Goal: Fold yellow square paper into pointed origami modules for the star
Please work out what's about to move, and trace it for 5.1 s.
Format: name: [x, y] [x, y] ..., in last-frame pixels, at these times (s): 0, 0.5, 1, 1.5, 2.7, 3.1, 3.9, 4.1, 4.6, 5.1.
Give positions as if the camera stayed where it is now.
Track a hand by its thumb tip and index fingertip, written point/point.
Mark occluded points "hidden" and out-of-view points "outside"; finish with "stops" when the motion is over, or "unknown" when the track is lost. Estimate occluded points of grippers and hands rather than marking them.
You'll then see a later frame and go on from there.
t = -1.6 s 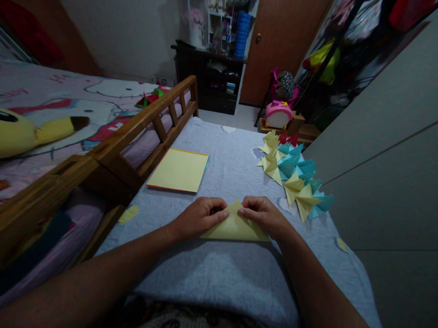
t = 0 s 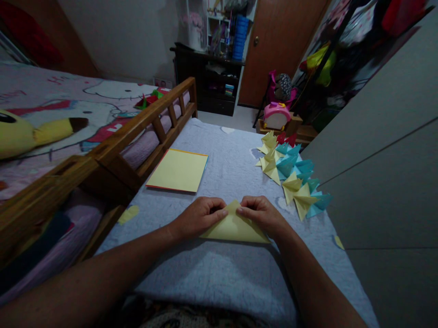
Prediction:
yellow origami paper sheet: [233, 227] [233, 227] [233, 227] [230, 222] [237, 211] [237, 212] [235, 207] [233, 209] [229, 206] [227, 211]
left hand: [228, 213]/[225, 222] [228, 212]/[225, 221] [229, 211]/[225, 221] [226, 205]/[221, 216] [233, 198]/[229, 201] [234, 200]/[233, 199] [237, 235]/[241, 216] [235, 240]/[241, 213] [221, 259]/[231, 221] [201, 232]/[206, 221]
right hand: [235, 210]/[240, 216] [236, 210]/[240, 215] [235, 210]/[239, 215] [235, 208]/[236, 214] [244, 200]/[244, 197] [244, 200]/[245, 198] [237, 207]/[233, 207] [239, 207]/[235, 209] [236, 214]/[235, 214] [237, 214]/[235, 212]

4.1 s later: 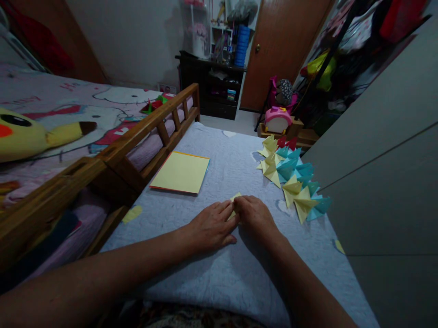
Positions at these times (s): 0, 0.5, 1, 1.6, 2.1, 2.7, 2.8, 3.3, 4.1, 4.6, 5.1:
left hand: [235, 242]/[241, 215] [221, 260]/[231, 223] [202, 233]/[207, 223] [206, 228]/[215, 218] [223, 247]/[229, 226] [221, 248]/[228, 226] [221, 248]/[228, 226] [221, 247]/[228, 226] [208, 241]/[214, 228] [209, 236]/[207, 230] [220, 244]/[223, 227]
right hand: [239, 209]/[235, 211] [237, 216]/[235, 216] [237, 216]/[235, 214] [229, 216]/[231, 204] [233, 218]/[227, 192] [258, 224]/[251, 200] [263, 225]/[257, 201] [282, 229]/[281, 199] [260, 245]/[251, 231] [273, 242]/[266, 238] [254, 244]/[245, 231]

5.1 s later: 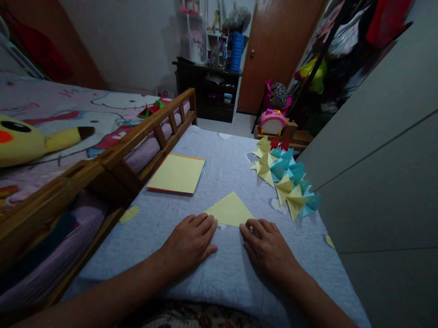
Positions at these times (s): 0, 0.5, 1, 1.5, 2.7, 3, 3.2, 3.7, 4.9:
yellow origami paper sheet: [231, 211] [231, 212] [228, 206] [227, 205] [238, 203] [241, 194] [243, 194] [237, 219] [231, 211]
left hand: [215, 242]/[217, 226] [199, 232]/[198, 227] [218, 211]/[220, 194] [218, 208]/[224, 181] [222, 206]/[224, 214] [226, 194]/[232, 196] [224, 192]/[231, 198] [217, 211]/[219, 214] [220, 221]/[219, 226]
right hand: [247, 241]/[239, 229] [268, 236]/[265, 241] [248, 209]/[250, 203] [242, 218]/[243, 218] [269, 213]/[260, 195] [271, 207]/[264, 189] [270, 207]/[268, 187] [257, 224]/[241, 214] [245, 223]/[242, 230]

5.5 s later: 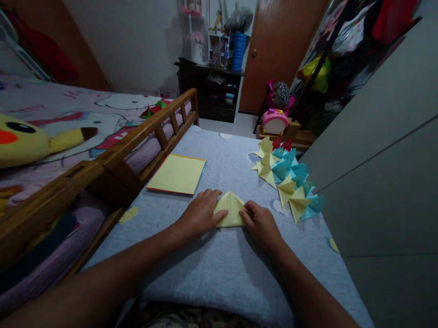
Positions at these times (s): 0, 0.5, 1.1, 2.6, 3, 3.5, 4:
yellow origami paper sheet: [230, 211] [230, 216] [238, 205] [238, 212] [237, 216] [238, 218] [238, 225]
left hand: [224, 211]/[223, 196] [230, 207]/[231, 194] [228, 222]/[230, 197] [227, 211]/[223, 215] [229, 229]/[227, 219] [226, 223]/[223, 220] [230, 219]/[220, 225]
right hand: [242, 212]/[243, 217] [244, 213]/[244, 215] [254, 206]/[254, 211] [248, 212]/[247, 200] [245, 218]/[246, 221] [244, 217]/[246, 224] [241, 213]/[239, 213]

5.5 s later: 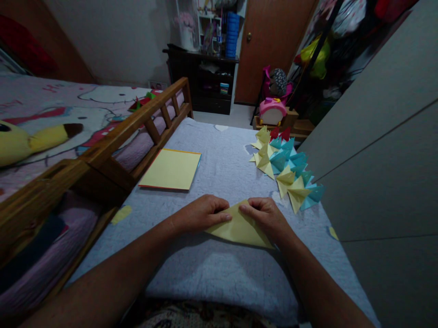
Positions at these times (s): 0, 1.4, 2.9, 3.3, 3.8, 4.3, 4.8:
yellow origami paper sheet: [240, 227] [239, 228] [229, 198] stops
left hand: [231, 219]/[222, 225] [234, 212]/[226, 222] [222, 192]/[220, 196] [221, 192]/[220, 193] [220, 191]/[221, 188] [219, 191]/[220, 190] [219, 190]/[220, 192]
right hand: [239, 207]/[246, 220] [237, 209]/[245, 219] [226, 221]/[223, 216] [225, 226]/[222, 215] [224, 226]/[222, 217] [225, 227]/[223, 214] [224, 226]/[222, 211]

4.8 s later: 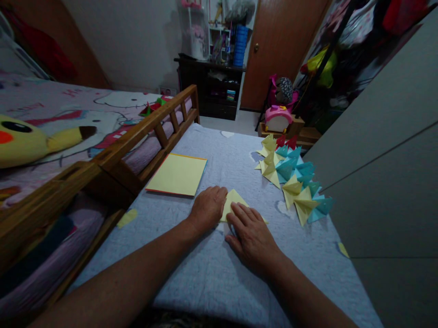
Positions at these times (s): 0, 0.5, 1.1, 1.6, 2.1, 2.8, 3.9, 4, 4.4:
yellow origami paper sheet: [231, 204] [232, 204] [229, 206] [228, 208] [229, 207] [233, 210] [233, 208] [234, 209] [235, 214]
left hand: [224, 197]/[225, 199] [223, 198]/[223, 196] [219, 237]/[223, 222] [194, 233]/[196, 224] [216, 239]/[219, 224] [210, 239]/[214, 223] [210, 222]/[218, 200] [209, 221]/[217, 196] [207, 219]/[211, 223]
right hand: [228, 235]/[227, 220] [227, 236]/[226, 218] [229, 233]/[226, 217] [221, 245]/[217, 221] [221, 246]/[217, 219] [258, 247]/[252, 224] [254, 223]/[251, 198] [255, 222]/[252, 198] [258, 218]/[253, 220]

